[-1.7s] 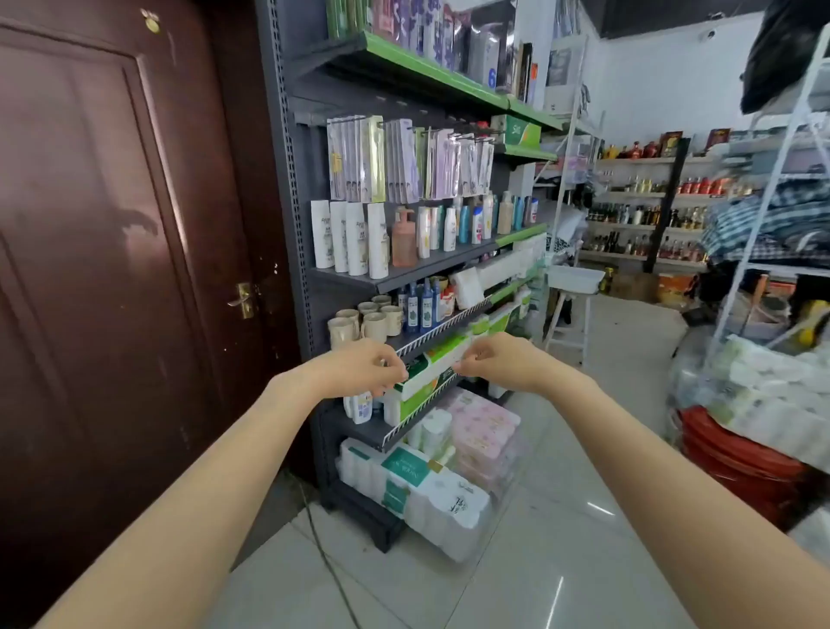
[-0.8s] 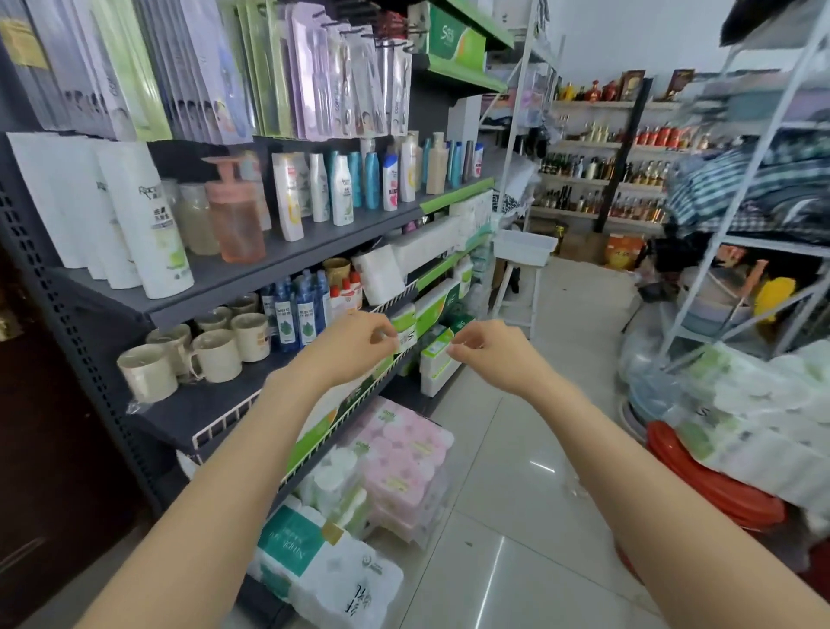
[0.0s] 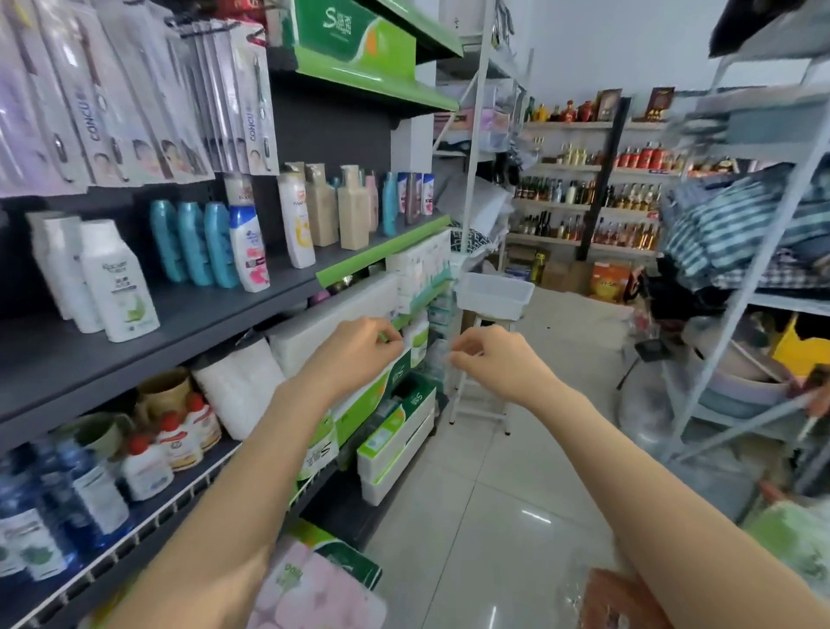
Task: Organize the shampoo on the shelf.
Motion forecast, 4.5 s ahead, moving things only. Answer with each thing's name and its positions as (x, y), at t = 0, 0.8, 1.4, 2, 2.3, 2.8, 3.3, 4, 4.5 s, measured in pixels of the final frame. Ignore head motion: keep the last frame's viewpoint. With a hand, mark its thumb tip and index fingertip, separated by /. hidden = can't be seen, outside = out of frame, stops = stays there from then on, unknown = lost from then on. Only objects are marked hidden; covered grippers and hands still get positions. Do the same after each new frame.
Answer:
left hand: (401, 338)/(404, 343) (486, 235)/(486, 238) (489, 210)/(488, 213) (454, 194)/(453, 197) (436, 193)/(437, 194) (427, 185)/(424, 182) (436, 186)/(431, 183) (442, 191)/(438, 182) (438, 191)/(430, 179)
right hand: (449, 348)/(448, 347) (512, 237)/(510, 241) (505, 212)/(502, 215) (465, 194)/(461, 196) (446, 190)/(442, 192) (432, 182)/(428, 181) (436, 177)/(433, 177) (439, 171)/(434, 176) (440, 171)/(433, 171)

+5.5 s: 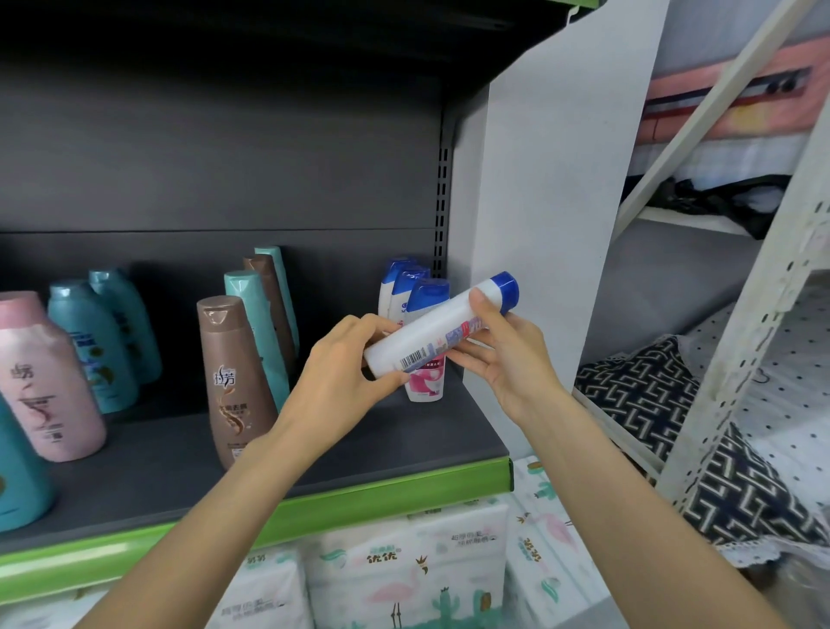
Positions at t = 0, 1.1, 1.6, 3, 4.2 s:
white shampoo bottle with blue cap: (438, 328) (440, 357) (436, 362) stops
white shampoo bottle with blue cap: (425, 371) (425, 371) (425, 371) (407, 233) (389, 271)
left hand: (406, 374)/(401, 332) (430, 361)/(429, 320) (423, 339)/(423, 292) (391, 280)/(385, 215) (346, 315)/(329, 262)
right hand: (470, 296)/(461, 303) (425, 309)/(439, 290) (447, 313)/(440, 298) (456, 191)/(449, 197) (458, 261)/(440, 253)

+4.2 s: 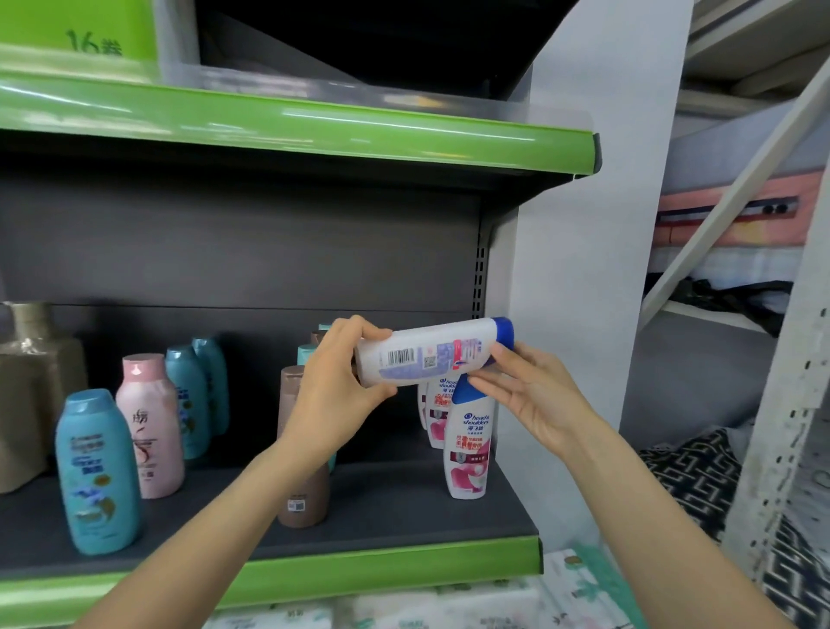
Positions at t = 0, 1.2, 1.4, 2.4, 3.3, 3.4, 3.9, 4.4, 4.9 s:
white shampoo bottle with blue cap: (433, 353) (444, 331) (454, 342) (452, 401) stops
white shampoo bottle with blue cap: (438, 412) (438, 412) (438, 412) (438, 412) (439, 389) (439, 389) (431, 365) (404, 378) (245, 547)
left hand: (396, 386)/(387, 343) (443, 353)/(425, 326) (439, 337)/(434, 307) (464, 359)/(457, 351) (446, 358)/(439, 343) (450, 364)/(441, 348) (436, 337)/(420, 326) (405, 314)/(395, 304) (348, 493)/(344, 434)
right hand: (489, 346)/(474, 338) (460, 306)/(463, 298) (469, 311)/(467, 296) (479, 364)/(468, 357) (468, 354)/(466, 349) (470, 357)/(467, 351) (469, 353)/(467, 347) (418, 343)/(414, 325) (371, 423)/(379, 410)

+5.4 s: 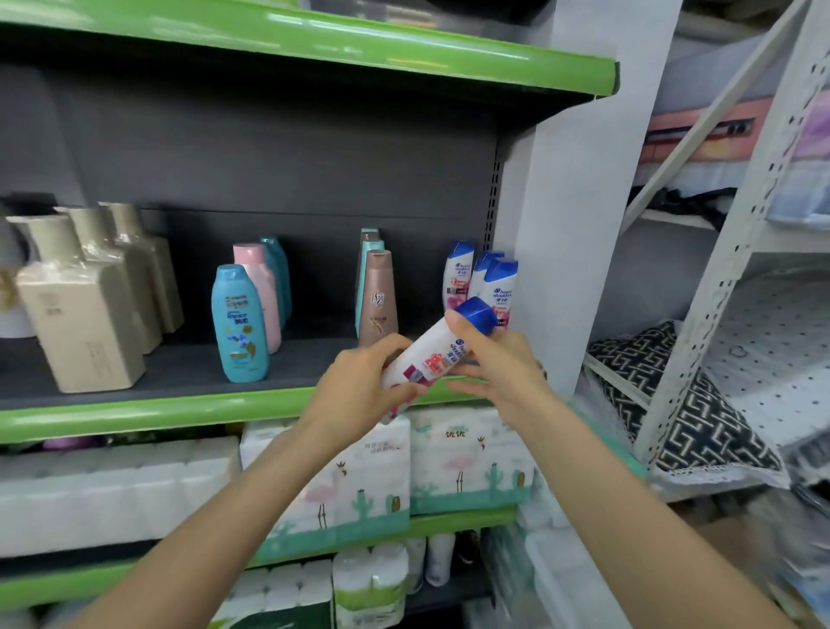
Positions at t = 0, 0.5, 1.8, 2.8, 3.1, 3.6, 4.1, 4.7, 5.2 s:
white shampoo bottle with blue cap: (434, 355) (433, 344) (479, 310) (461, 245) (464, 275) (468, 276) stops
left hand: (423, 388)/(419, 353) (397, 389)/(403, 366) (454, 352)/(452, 313) (456, 242)/(441, 238) (461, 271)/(449, 266) (469, 270)/(461, 262) (473, 258)/(469, 249) (459, 252)/(448, 236) (446, 243)/(437, 239)
right hand: (443, 316)/(447, 326) (475, 318)/(460, 313) (500, 285)/(493, 280) (498, 226)/(494, 222) (488, 251)/(487, 248) (491, 251)/(488, 248) (492, 251)/(488, 247) (495, 250)/(491, 247) (495, 246)/(490, 240)

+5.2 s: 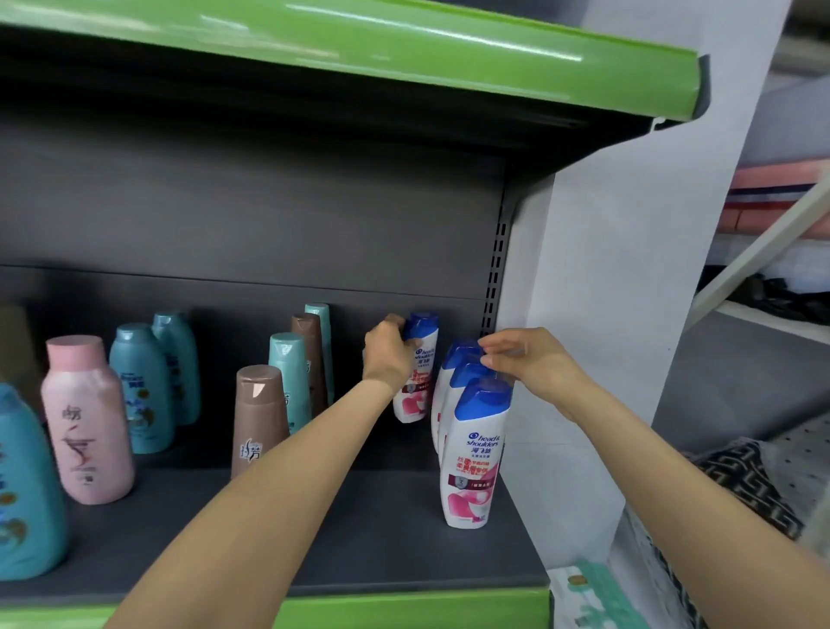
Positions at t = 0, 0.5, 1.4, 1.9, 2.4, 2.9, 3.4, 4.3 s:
white shampoo bottle with blue cap: (416, 367) (373, 403) outside outside outside outside outside (407, 414)
left hand: (415, 338)/(405, 329) (382, 341)/(374, 315) outside/(213, 574) outside outside outside/(51, 600) outside (415, 369)/(411, 333)
right hand: (481, 355)/(477, 343) (435, 344)/(437, 324) (227, 624)/(230, 602) (199, 623)/(263, 571) (249, 593)/(272, 536) outside/(267, 571) (307, 583)/(285, 516) (428, 356)/(423, 349)

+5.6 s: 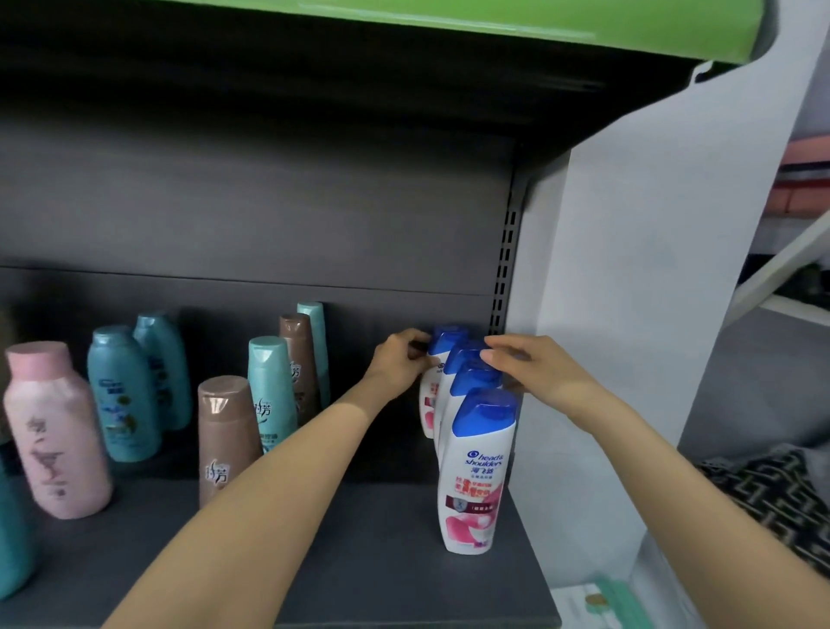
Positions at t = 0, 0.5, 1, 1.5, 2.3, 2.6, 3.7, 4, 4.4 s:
brown shampoo bottle: (228, 447) (228, 447) (228, 447) (228, 447) (221, 487) (193, 505) outside outside outside
left hand: (435, 363)/(430, 342) (441, 362)/(445, 350) (427, 333)/(423, 330) (227, 358)/(237, 326) (186, 496)/(202, 430) (155, 545)/(178, 474) outside outside outside
right hand: (479, 351)/(479, 337) (481, 353)/(478, 342) (486, 333)/(476, 322) (290, 406)/(281, 383) (199, 453)/(228, 419) (175, 471)/(203, 439) (77, 610)/(102, 565) (92, 622)/(76, 584) outside/(75, 593)

